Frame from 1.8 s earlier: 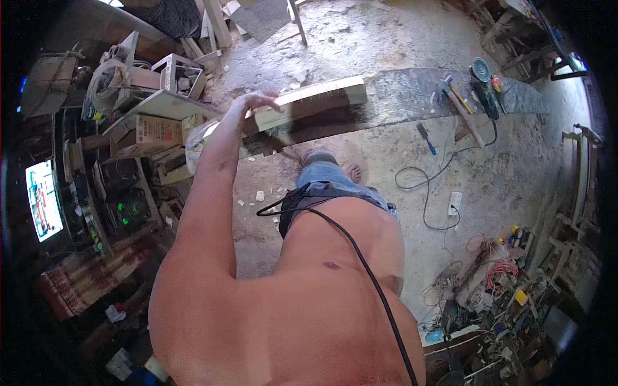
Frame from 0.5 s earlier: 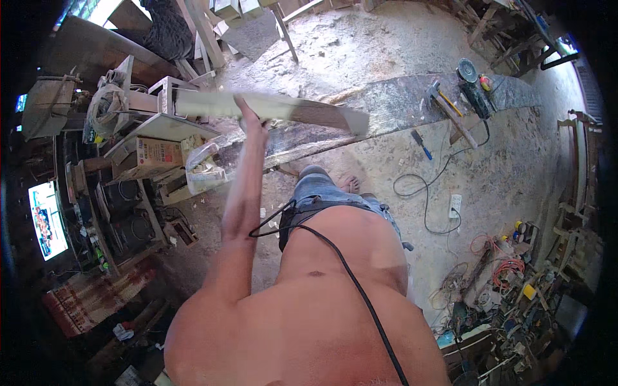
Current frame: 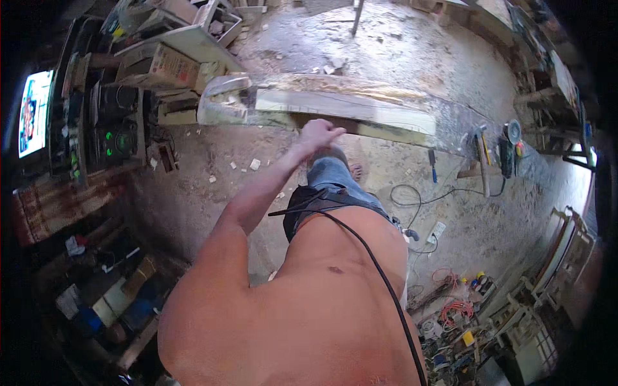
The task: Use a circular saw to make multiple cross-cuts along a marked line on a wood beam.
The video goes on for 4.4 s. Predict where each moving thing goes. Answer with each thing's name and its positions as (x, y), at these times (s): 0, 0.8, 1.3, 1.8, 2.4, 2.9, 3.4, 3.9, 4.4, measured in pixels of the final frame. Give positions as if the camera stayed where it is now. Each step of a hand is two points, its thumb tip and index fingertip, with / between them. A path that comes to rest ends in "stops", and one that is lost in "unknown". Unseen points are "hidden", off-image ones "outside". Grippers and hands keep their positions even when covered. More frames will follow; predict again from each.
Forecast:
pale wooden beam: (344, 108) (351, 106) (339, 109) (322, 95) (319, 98) stops
cordless circular saw: hidden (386, 248) (365, 206) (359, 150) (347, 144) (349, 138) (352, 124) (350, 112) (360, 95)
left hand: (343, 132)/(332, 138) (328, 118)/(337, 89) (315, 117)/(321, 92) (292, 101)/(299, 79) (305, 109)/(302, 79) (307, 108)/(303, 82) stops

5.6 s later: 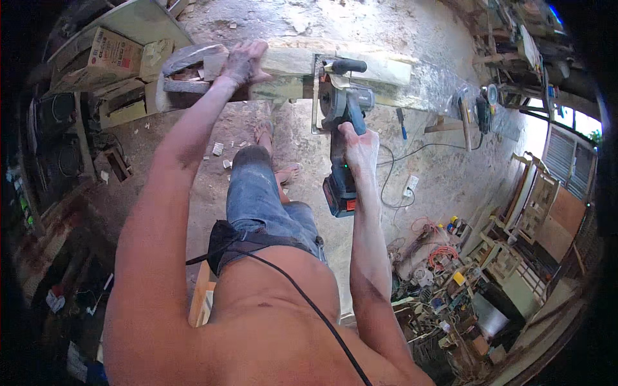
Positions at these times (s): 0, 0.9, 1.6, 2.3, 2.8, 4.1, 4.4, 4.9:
pale wooden beam: (307, 64) (305, 67) (304, 66) (319, 53) (324, 55) (304, 63) stops
cordless circular saw: (343, 112) (347, 86) (364, 41) (333, 186) (331, 162) (336, 86) (335, 76) (349, 47)
right hand: (344, 126)/(346, 141) (348, 100)/(350, 117) (373, 51)/(374, 64) (328, 200)/(324, 208) (324, 181)/(326, 187) (335, 96)/(340, 115) (337, 84)/(342, 103) (354, 53)/(355, 71)

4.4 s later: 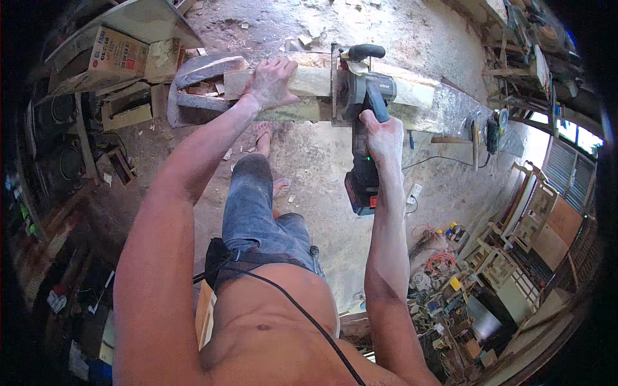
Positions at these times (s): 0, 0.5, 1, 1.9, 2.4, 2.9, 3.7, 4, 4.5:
pale wooden beam: (328, 82) (330, 82) (345, 73) (328, 79) (328, 84) (327, 84) (333, 78) (335, 74) (328, 75)
cordless circular saw: (363, 103) (387, 83) (351, 204) (348, 135) (350, 114) (353, 93) (378, 216) (366, 238) (373, 204)
left hand: (295, 97)/(292, 67) (300, 95)/(291, 66) (283, 82)/(291, 48) (286, 93)/(282, 63) (287, 98)/(283, 69) (288, 102)/(286, 70) (285, 85)/(281, 66) (285, 79)/(282, 65) (271, 91)/(267, 57)
right hand: (365, 113)/(367, 131) (393, 92)/(389, 109) (346, 221)/(343, 229) (345, 154)/(346, 168) (351, 131)/(351, 149) (355, 106)/(359, 123) (374, 230)/(372, 239) (362, 248)/(358, 255) (369, 219)/(366, 226)

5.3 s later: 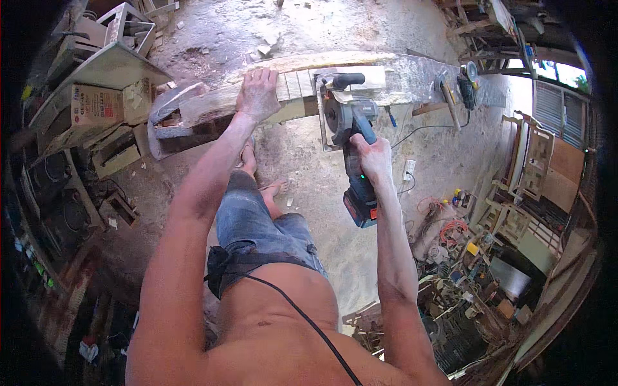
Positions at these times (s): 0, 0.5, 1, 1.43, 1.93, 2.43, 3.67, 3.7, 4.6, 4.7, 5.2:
pale wooden beam: (288, 87) (287, 87) (287, 88) (285, 90) (283, 73) (286, 76) (286, 88) (285, 88) (286, 85) (287, 82) (283, 69)
cordless circular saw: (350, 126) (347, 107) (346, 90) (342, 79) (392, 145) (381, 145) (357, 90) (357, 89) (374, 65) (392, 89) (372, 223)
left hand: (279, 100)/(274, 77) (282, 102)/(275, 77) (284, 102)/(276, 79) (286, 105)/(277, 80) (281, 96)/(266, 68) (276, 95)/(264, 68) (281, 103)/(274, 78) (281, 103)/(274, 78) (281, 101)/(274, 75) (280, 99)/(272, 73) (267, 89)/(260, 60)
right hand: (354, 138)/(359, 151) (353, 117)/(360, 131) (351, 95)/(359, 110) (350, 82)/(359, 94) (397, 158)/(400, 173) (383, 157)/(384, 168) (362, 97)/(371, 113) (362, 96)/(371, 111) (381, 73)/(384, 93) (395, 112)/(400, 127) (369, 230)/(368, 232)

